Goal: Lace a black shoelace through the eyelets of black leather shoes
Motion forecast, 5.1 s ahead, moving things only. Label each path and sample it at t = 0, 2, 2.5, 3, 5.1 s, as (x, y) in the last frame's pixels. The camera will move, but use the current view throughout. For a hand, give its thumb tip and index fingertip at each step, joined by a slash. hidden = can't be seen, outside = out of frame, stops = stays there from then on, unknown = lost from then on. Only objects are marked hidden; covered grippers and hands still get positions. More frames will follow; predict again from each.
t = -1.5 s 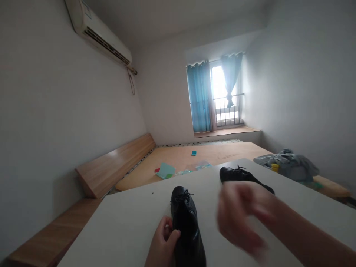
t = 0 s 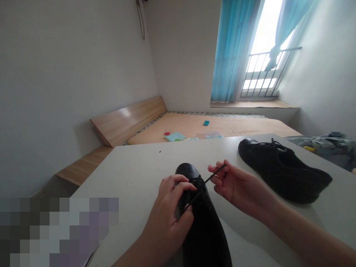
black leather shoe: (201, 217) (197, 216) (196, 215) (195, 215) (196, 222)
black shoelace: (201, 185) (188, 189) (188, 189) (187, 188) hidden
right hand: (223, 163)/(221, 169) (203, 207)/(200, 207) stops

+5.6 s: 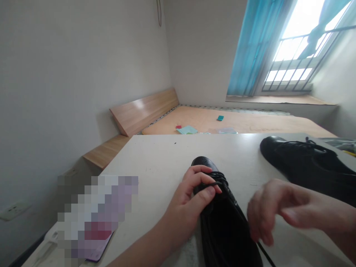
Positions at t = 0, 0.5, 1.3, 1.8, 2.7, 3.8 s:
black leather shoe: (222, 211) (230, 210) (233, 213) (227, 209) (222, 208) (231, 212)
black shoelace: (225, 190) (218, 179) (222, 182) (221, 182) (218, 186) (206, 181)
left hand: (212, 187)/(218, 194) (207, 179)/(212, 180) (207, 177)/(210, 176) (204, 178)/(208, 177) (204, 175)/(203, 184) (161, 165)/(177, 177)
right hand: (285, 223)/(274, 228) (227, 181)/(226, 186) (229, 183)/(227, 187) (230, 185)/(240, 200) outside (239, 169)/(234, 188)

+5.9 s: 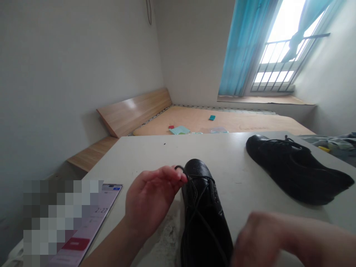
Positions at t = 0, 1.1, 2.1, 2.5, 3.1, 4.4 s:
black shoelace: (195, 194) (197, 187) (188, 184) (193, 179) (200, 167) (187, 160)
left hand: (162, 171)/(175, 176) (187, 176)/(193, 179) (176, 180)/(184, 160) (171, 178)/(184, 160) (179, 169)/(175, 183) (182, 175)/(185, 163)

